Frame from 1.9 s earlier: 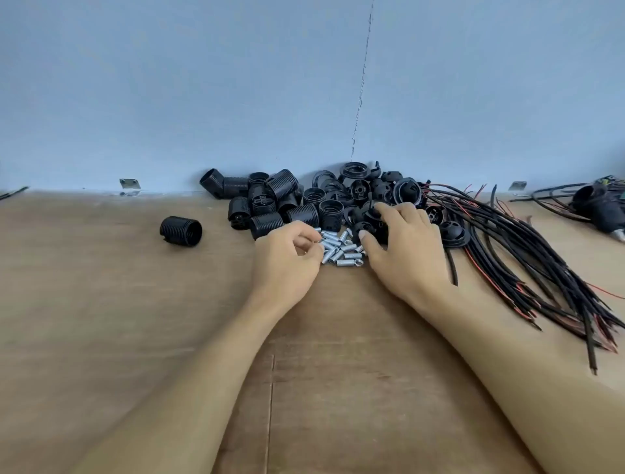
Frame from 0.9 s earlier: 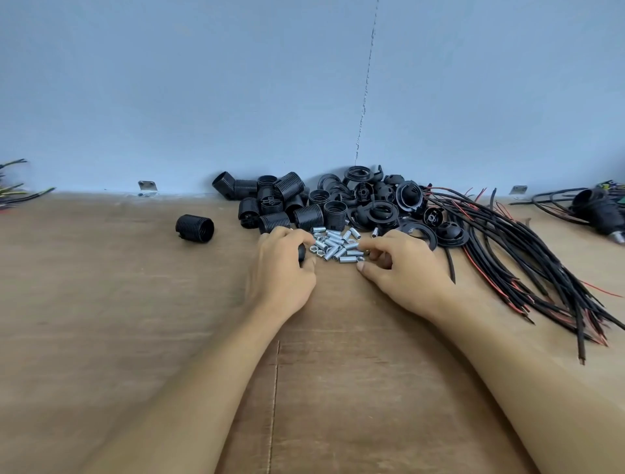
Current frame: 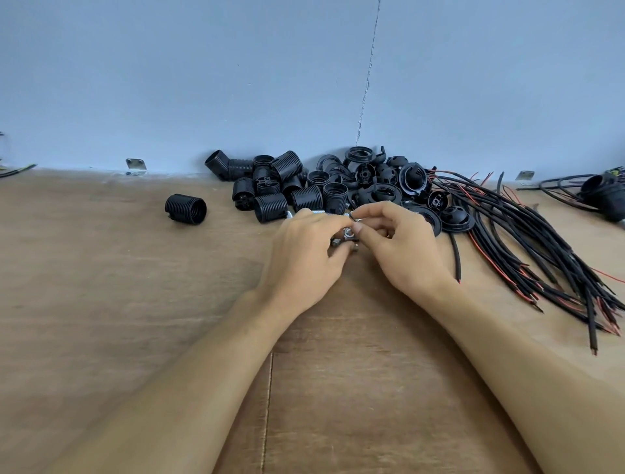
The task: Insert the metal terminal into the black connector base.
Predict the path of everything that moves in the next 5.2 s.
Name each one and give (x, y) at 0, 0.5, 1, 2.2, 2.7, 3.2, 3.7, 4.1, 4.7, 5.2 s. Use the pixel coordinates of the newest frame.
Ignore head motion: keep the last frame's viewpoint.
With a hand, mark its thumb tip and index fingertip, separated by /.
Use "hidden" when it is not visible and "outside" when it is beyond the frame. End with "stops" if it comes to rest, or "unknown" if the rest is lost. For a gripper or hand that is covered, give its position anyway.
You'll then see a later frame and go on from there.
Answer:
silver threaded metal tube: (347, 246) (346, 248) (349, 230) (352, 222) (353, 221) (354, 218) (358, 225) (352, 224) stops
small silver nut: (348, 234) (324, 235) (338, 230) (343, 222) (345, 221) (345, 218) (349, 225) stops
left hand: (351, 242)/(356, 228) (335, 230)/(341, 216) (337, 235)/(345, 226) (338, 224)/(347, 210) (344, 226)/(349, 215) (346, 222)/(344, 214) (348, 231)/(350, 219) (346, 231)/(347, 219) (347, 228)/(346, 218) (347, 229)/(354, 212)
right hand: (356, 222)/(355, 214) (349, 250)/(349, 247) (349, 235)/(348, 227) (354, 224)/(351, 217) (355, 225)/(352, 216) (355, 223)/(353, 212) (369, 198)/(361, 246) (363, 205)/(358, 241) (357, 216)/(355, 222) (358, 214)/(356, 236)

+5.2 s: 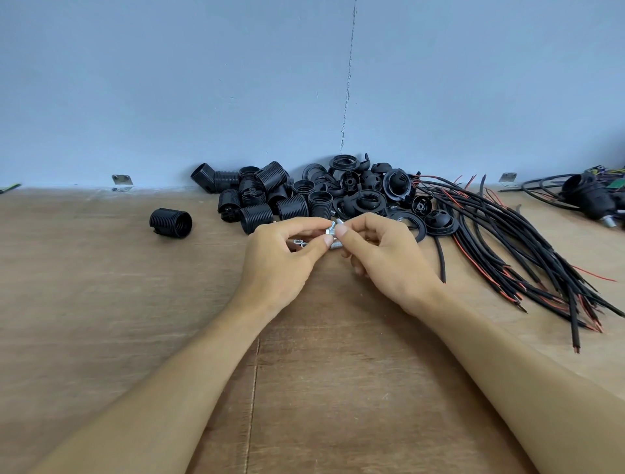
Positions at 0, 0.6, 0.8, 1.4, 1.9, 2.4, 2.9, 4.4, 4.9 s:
silver threaded metal tube: (334, 231) (339, 235) (334, 233) (344, 236) (341, 235) (340, 236) (337, 236) (347, 232) (349, 232)
left hand: (330, 237)/(336, 220) (333, 242)/(335, 226) (333, 240)/(333, 226) (337, 244)/(341, 228) (339, 243)/(340, 229) (337, 242)/(337, 228) (336, 245)/(337, 227) (325, 249)/(315, 216) (296, 248)/(293, 245)
right hand: (340, 221)/(340, 244) (347, 213)/(338, 236) (342, 224)/(338, 241) (356, 203)/(339, 242) (355, 211)/(343, 232) (346, 216)/(341, 238) (343, 226)/(341, 237) (346, 224)/(346, 239) (354, 227)/(348, 229)

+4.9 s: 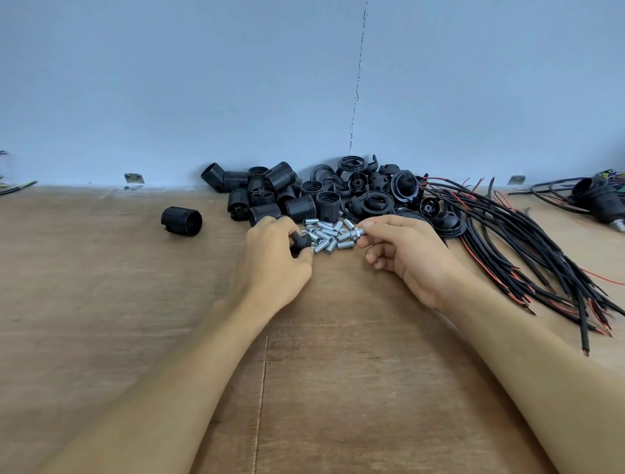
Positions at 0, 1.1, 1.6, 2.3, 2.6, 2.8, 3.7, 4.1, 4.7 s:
silver threaded metal tube: (357, 233) (346, 227) (348, 227) (353, 230) (352, 230) (353, 232) (350, 233) (356, 233) hidden
black domed connector base: (300, 241) (334, 231) (334, 230) (336, 230) (337, 231) (341, 233) (340, 235) (343, 230) (342, 236)
left hand: (304, 248)/(301, 244) (329, 234)/(324, 227) (333, 240)/(330, 218) (335, 241)/(332, 218) (336, 241)/(334, 219) (338, 245)/(336, 220) (338, 246)/(335, 222) (350, 244)/(346, 223) (353, 255)/(351, 223)
right hand: (362, 227)/(356, 229) (355, 226)/(351, 222) (355, 221)/(353, 229) (351, 222)/(353, 236) (360, 213)/(356, 237) (356, 214)/(360, 255) (352, 228)/(354, 239) (356, 216)/(363, 246) (356, 220)/(371, 252)

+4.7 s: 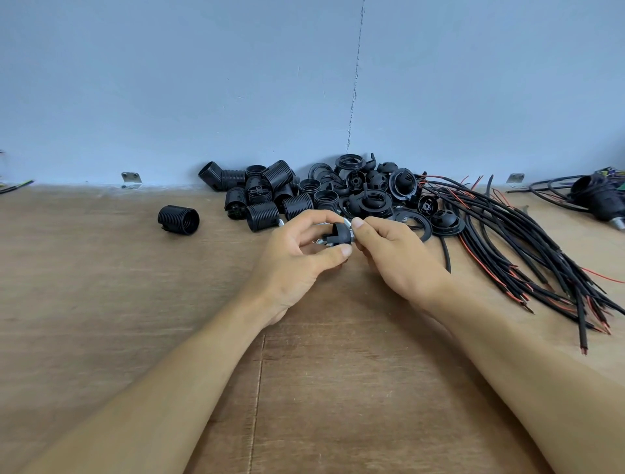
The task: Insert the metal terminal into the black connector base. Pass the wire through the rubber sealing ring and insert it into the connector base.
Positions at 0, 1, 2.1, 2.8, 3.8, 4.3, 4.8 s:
black domed connector base: (339, 235) (329, 231) (342, 245) (333, 242) (307, 243) (320, 243) (322, 244)
black cable with red lead: (446, 254) (446, 254) (406, 223) (351, 240) (291, 183) (372, 170) (341, 207)
flat black sealing ring: (413, 225) (413, 225) (392, 223) (377, 254) stops
left hand: (350, 253)/(348, 221) (348, 244)/(335, 220) (356, 260)/(352, 235) (344, 258)/(340, 232) (323, 249)/(322, 234) (335, 255)/(326, 233) (337, 255)/(327, 232)
right hand: (354, 218)/(368, 251) (355, 231)/(347, 238) (412, 212)/(403, 214) (364, 217)/(365, 213) (322, 231)/(307, 230) (379, 203)/(364, 199) (367, 231)/(355, 235)

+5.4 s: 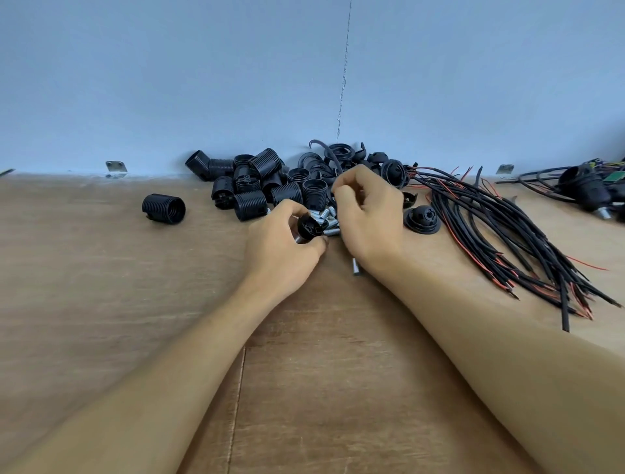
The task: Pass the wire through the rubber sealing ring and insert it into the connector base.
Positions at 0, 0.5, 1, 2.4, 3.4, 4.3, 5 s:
black domed connector base: (310, 228) (320, 221) (300, 205) (322, 229) (331, 217) (303, 189) (290, 195)
black cable with red lead: (334, 159) (346, 131) (344, 165) (404, 141) (395, 181) (298, 178) (331, 208)
left hand: (321, 236)/(313, 215) (323, 243)/(315, 222) (313, 224)/(305, 209) (322, 248)/(317, 215) (335, 233)/(328, 203) (315, 195)/(302, 187) (302, 198)/(289, 193)
right hand: (344, 189)/(332, 190) (353, 169)/(338, 165) (348, 195)/(346, 185) (364, 185)/(360, 188) (368, 173)/(352, 189) (315, 211)/(322, 196) (393, 217)/(383, 201)

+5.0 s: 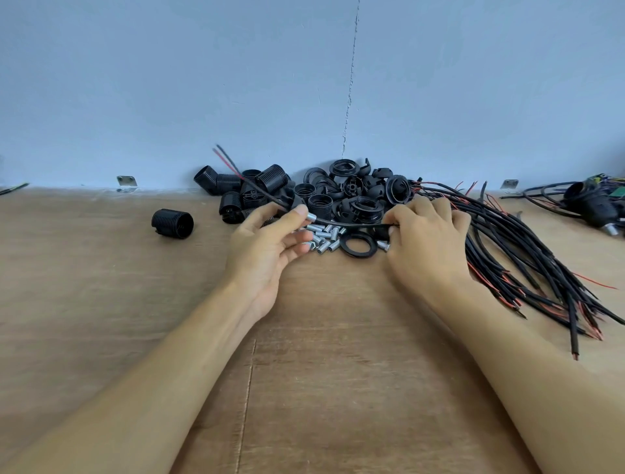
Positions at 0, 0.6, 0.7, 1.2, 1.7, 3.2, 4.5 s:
silver threaded metal tube: (311, 218) (324, 218) (329, 218) (345, 225) hidden hidden hidden
black domed connector base: (296, 211) (305, 214) (310, 214) (325, 225) (343, 233) (339, 235) (376, 228)
black cable with red lead: (337, 224) (351, 218) (354, 220) (381, 214) (309, 227) (418, 216) (444, 241)
left hand: (309, 214)/(296, 209) (318, 219)/(307, 210) (320, 218)/(311, 202) (316, 216)/(325, 202) (332, 220)/(355, 213) (330, 232)/(340, 251) (328, 204)/(319, 196)
right hand: (398, 232)/(388, 216) (375, 217)/(368, 212) (374, 217)/(368, 213) (390, 219)/(404, 202) (354, 207)/(359, 212) (348, 211)/(348, 250) (367, 225)/(356, 217)

